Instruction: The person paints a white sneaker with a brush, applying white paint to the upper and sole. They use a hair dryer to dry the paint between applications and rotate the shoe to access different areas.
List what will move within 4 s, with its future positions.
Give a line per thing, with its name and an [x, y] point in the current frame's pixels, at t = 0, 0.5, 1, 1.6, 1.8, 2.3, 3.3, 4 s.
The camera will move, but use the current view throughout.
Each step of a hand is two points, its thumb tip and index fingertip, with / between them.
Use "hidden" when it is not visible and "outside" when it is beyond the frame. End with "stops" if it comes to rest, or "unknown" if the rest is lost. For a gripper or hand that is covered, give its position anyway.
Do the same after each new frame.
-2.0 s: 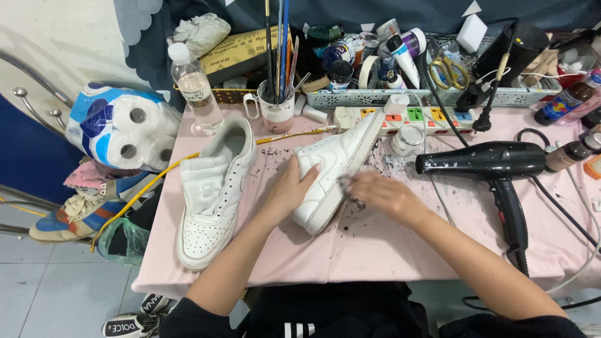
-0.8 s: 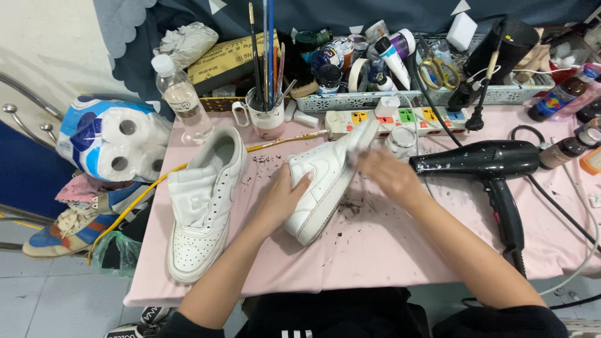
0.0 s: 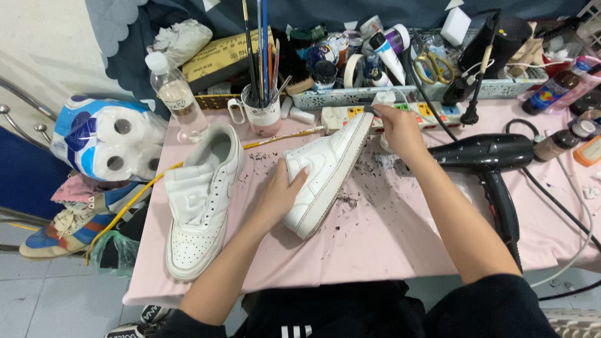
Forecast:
white sneaker: [325, 177] [323, 182] [331, 185] [327, 201] [328, 203] [325, 197] [330, 183] [326, 190]
small grey sandpaper piece: [371, 110] [361, 130] [390, 143] [385, 171] [399, 195] [390, 160] [395, 139] [388, 140]
left hand: [306, 172]/[288, 161] [309, 174]/[296, 164] [308, 211]/[289, 197] [315, 233]/[304, 216] [316, 236]/[305, 215] [339, 204]/[339, 163] [315, 190]/[331, 183] [323, 196]/[330, 186]
right hand: [384, 115]/[374, 105] [379, 140]/[365, 128] [401, 157]/[395, 144] [395, 182]/[393, 172] [407, 202]/[405, 190] [397, 166]/[391, 159] [403, 150]/[400, 143] [397, 153]/[391, 137]

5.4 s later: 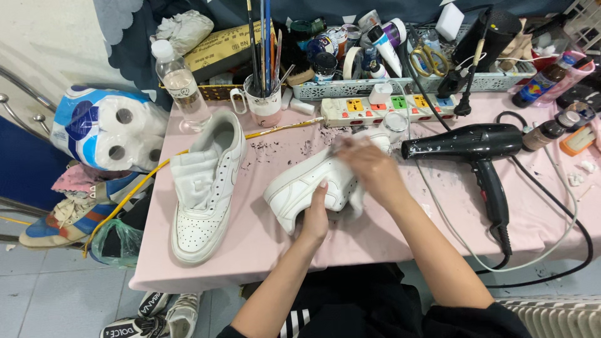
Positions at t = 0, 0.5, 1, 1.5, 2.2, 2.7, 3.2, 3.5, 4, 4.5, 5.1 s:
white sneaker: [322, 180] [324, 181] [332, 175] [332, 169] [335, 172] [327, 182] [326, 181] [329, 183] [331, 180] [326, 183] [330, 178]
small grey sandpaper piece: [338, 146] [376, 131] [269, 181] [271, 181] [274, 182] [362, 139] [326, 154] [384, 137] [399, 145] [380, 139] [273, 184]
right hand: [357, 163]/[341, 149] [386, 149]/[375, 138] [295, 190]/[273, 188] [273, 202]/[267, 204] [302, 193]/[281, 191] [383, 153]/[366, 144] [352, 165]/[332, 156] [401, 152]/[391, 139] [401, 151]/[395, 144] [392, 154]/[384, 142] [301, 186]/[280, 184]

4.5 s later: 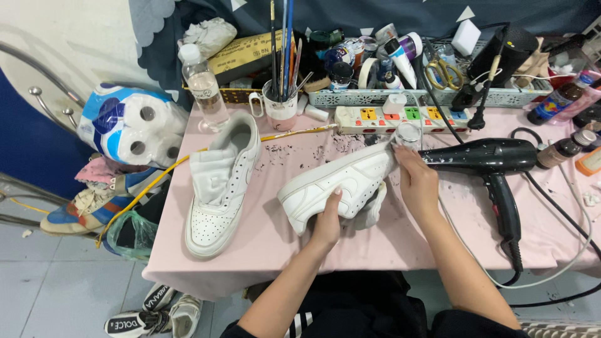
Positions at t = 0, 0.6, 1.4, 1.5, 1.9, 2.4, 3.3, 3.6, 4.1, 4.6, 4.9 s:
white sneaker: [338, 186] [342, 181] [330, 175] [328, 175] [336, 153] [364, 162] [354, 165] [345, 162] [357, 168] [364, 175] [365, 174]
small grey sandpaper piece: [393, 146] [287, 182] [360, 126] [373, 130] [418, 140] [425, 163] [403, 141] [403, 158] [422, 176] [412, 178] [405, 178]
left hand: [336, 189]/[345, 181] [332, 191]/[335, 180] [291, 183]/[307, 170] [299, 179]/[308, 168] [362, 180]/[360, 176] [381, 178]/[383, 169] [399, 190]/[393, 180] [405, 201]/[401, 185] [408, 200]/[407, 195] [390, 199]/[394, 185] [368, 188]/[374, 170]
right hand: [404, 161]/[398, 149] [314, 186]/[294, 183] [376, 126]/[364, 123] [393, 128]/[379, 124] [435, 147]/[431, 134] [422, 183]/[423, 171] [417, 168]/[409, 156] [413, 175]/[404, 160] [429, 177]/[420, 172] [425, 182]/[412, 183] [415, 178]/[405, 175]

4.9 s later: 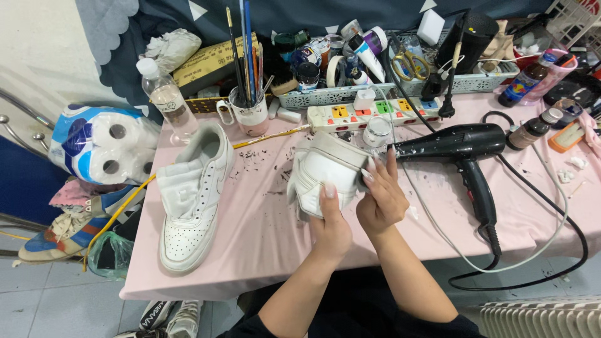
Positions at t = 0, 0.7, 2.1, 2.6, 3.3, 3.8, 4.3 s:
white sneaker: [326, 176] [302, 177] [284, 156] [302, 170] [297, 176] stops
small grey sandpaper piece: [363, 176] [347, 163] [337, 157] [319, 195] [316, 212] [308, 119] [312, 104]
left hand: [329, 189]/[336, 170] [273, 191]/[285, 162] [345, 216]/[342, 193] [306, 234]/[313, 219] [288, 191]/[294, 191] [289, 189]/[294, 189] [292, 188]/[293, 193]
right hand: [374, 175]/[363, 173] [354, 167]/[347, 161] [356, 180]/[342, 163] [338, 196]/[324, 194] [333, 205]/[319, 201] [325, 128]/[311, 122] [331, 113]/[316, 106]

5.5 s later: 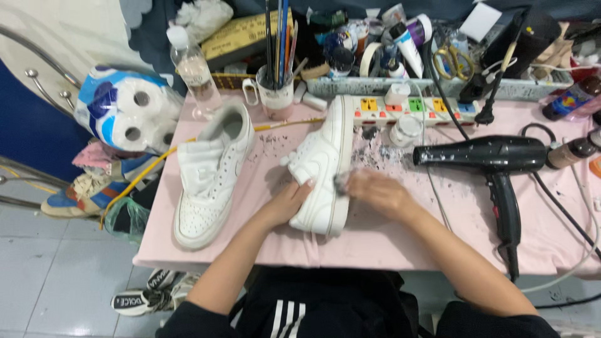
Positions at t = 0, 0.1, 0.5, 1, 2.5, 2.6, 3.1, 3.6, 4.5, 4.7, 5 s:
small grey sandpaper piece: [341, 183] [345, 164] [352, 114] [354, 99] [338, 221] [346, 179] [341, 186] [355, 104] [322, 235] [347, 228] [374, 179]
right hand: [363, 197]/[351, 193] [367, 172]/[354, 166] [369, 124]/[356, 117] [368, 110]/[359, 99] [359, 216]/[346, 210] [361, 196]/[347, 187] [360, 187]/[347, 181] [368, 113]/[354, 104] [344, 248]/[328, 247] [360, 225]/[348, 227] [392, 180]/[383, 173]

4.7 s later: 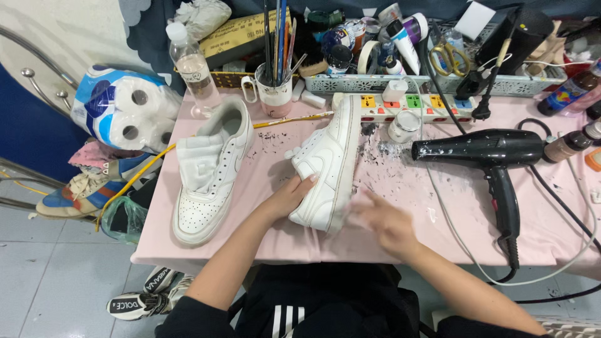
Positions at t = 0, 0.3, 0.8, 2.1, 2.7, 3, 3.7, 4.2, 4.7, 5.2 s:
white sneaker: [327, 164] [328, 166] [329, 167] [355, 162] [339, 167] [343, 168] [360, 158] stops
small grey sandpaper piece: [349, 214] [375, 166] [341, 87] [326, 124] [326, 124] [326, 124] hidden hidden hidden hidden
black hair dryer: [488, 150] [488, 150] [488, 150] [508, 143] [457, 121] [478, 99] [359, 97] [353, 106] stops
black power plug: [482, 110] [482, 110] [482, 110] [482, 110] hidden hidden [491, 99] [497, 87] [449, 90] [445, 87]
left hand: [314, 177]/[321, 176] [316, 178]/[322, 179] [324, 182]/[322, 168] [327, 173]/[311, 135] [329, 167]/[319, 140] [334, 157]/[330, 132] [363, 114]/[361, 98] [356, 122]/[357, 109] stops
right hand: [363, 211]/[350, 213] [393, 167]/[384, 161] [338, 86]/[335, 82] [506, 187]/[518, 184] [479, 167]/[499, 138] [488, 150]/[510, 132] [499, 86]/[506, 71] [507, 66]/[516, 68] [453, 73]/[463, 68] [448, 71]/[455, 73]

